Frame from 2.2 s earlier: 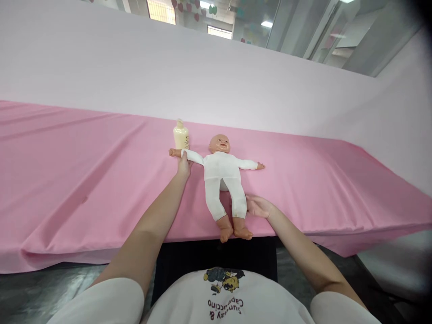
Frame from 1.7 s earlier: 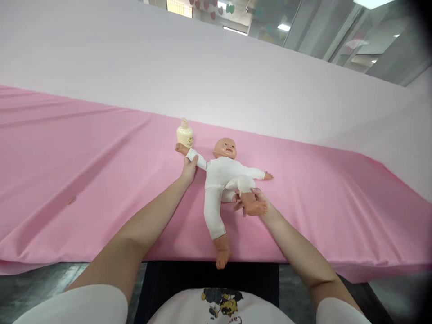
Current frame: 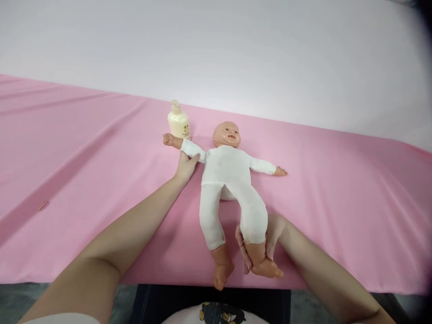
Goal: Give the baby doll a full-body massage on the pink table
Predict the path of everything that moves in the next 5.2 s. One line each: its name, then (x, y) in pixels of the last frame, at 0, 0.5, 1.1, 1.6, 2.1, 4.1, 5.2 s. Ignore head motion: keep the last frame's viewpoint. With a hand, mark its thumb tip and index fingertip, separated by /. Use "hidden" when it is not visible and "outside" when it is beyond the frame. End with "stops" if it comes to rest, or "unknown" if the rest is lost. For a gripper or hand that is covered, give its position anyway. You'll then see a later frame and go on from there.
left hand: (201, 153)/(193, 144) (203, 155)/(192, 140) (198, 151)/(190, 140) (214, 166)/(216, 158) (212, 162)/(210, 153) (196, 150)/(198, 143) unknown
right hand: (273, 265)/(242, 247) (294, 246)/(267, 238) (271, 192)/(241, 194) (261, 182)/(252, 192) (269, 188)/(246, 193) (273, 226)/(233, 218) (281, 225)/(236, 213)

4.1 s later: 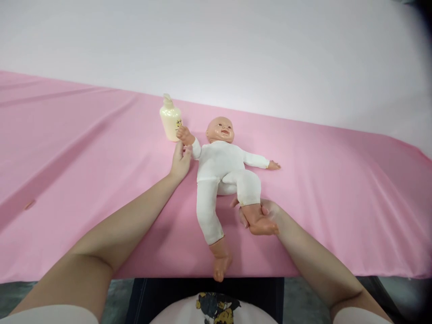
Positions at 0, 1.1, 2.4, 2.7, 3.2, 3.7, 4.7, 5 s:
right hand: (266, 217)/(227, 212) (273, 216)/(231, 206) (267, 256)/(234, 243) (281, 246)/(244, 238) (247, 186)/(237, 190) (251, 208)/(228, 209) (269, 212)/(239, 208) (249, 185)/(245, 188)

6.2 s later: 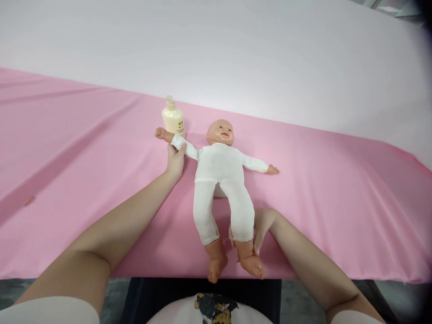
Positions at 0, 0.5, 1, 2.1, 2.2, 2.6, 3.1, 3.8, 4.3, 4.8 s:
left hand: (186, 143)/(179, 139) (204, 157)/(198, 144) (204, 162)/(212, 155) (195, 150)/(185, 139) (197, 151)/(189, 139) (203, 161)/(212, 154) (197, 150)/(195, 143) (193, 148)/(183, 136) (195, 148)/(187, 141) (202, 160)/(211, 152)
right hand: (265, 259)/(235, 250) (266, 210)/(236, 207) (246, 198)/(230, 198) (279, 234)/(243, 233) (274, 222)/(240, 220) (247, 189)/(240, 191) (253, 194)/(233, 193) (259, 253)/(227, 242) (283, 236)/(245, 235) (248, 189)/(238, 192)

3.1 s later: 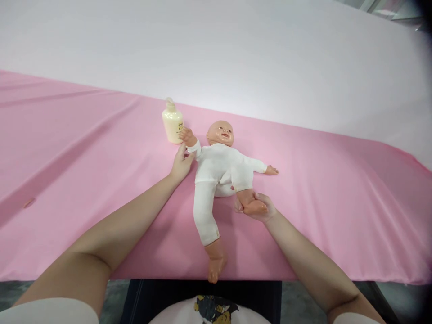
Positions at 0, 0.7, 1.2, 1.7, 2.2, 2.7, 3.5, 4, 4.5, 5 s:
left hand: (197, 151)/(195, 144) (192, 149)/(183, 138) (195, 150)/(186, 143) (201, 161)/(211, 153) (200, 160)/(211, 155) (192, 152)/(189, 146) (194, 168)/(188, 158) (201, 214)/(209, 190) (198, 267)/(233, 234) (192, 244)/(215, 247)
right hand: (253, 195)/(233, 194) (259, 254)/(227, 244) (283, 236)/(245, 235) (247, 190)/(238, 193) (242, 189)/(234, 192) (252, 218)/(229, 217) (246, 210)/(238, 213) (251, 176)/(246, 174) (259, 173)/(251, 169) (259, 158)/(257, 158)

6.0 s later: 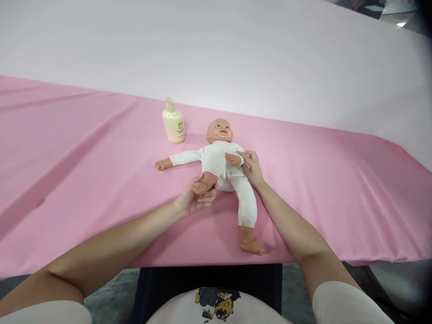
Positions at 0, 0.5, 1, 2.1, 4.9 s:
left hand: (207, 173)/(214, 187) (206, 230)/(220, 243) (200, 175)/(214, 194) (183, 242)/(200, 243) (194, 227)/(208, 236)
right hand: (241, 163)/(237, 153) (257, 151)/(255, 151) unknown

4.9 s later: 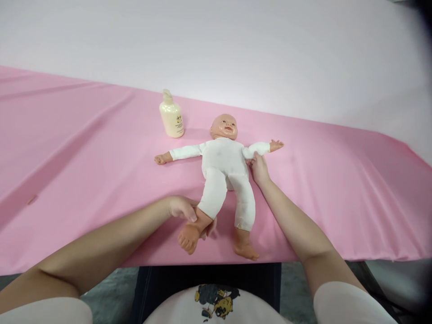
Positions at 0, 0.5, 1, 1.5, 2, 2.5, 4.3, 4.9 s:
left hand: (192, 228)/(207, 237) (203, 190)/(215, 202) (208, 187)/(219, 200) (186, 249)/(206, 255) (181, 248)/(202, 254) (204, 213)/(213, 233) (199, 172)/(204, 195) (204, 171)/(213, 188)
right hand: (254, 151)/(252, 152) (244, 158)/(242, 151) (241, 161)/(237, 151) (254, 149)/(253, 151) (261, 146)/(257, 151) (249, 153)/(252, 149) (251, 152)/(251, 151) (242, 162)/(239, 151)

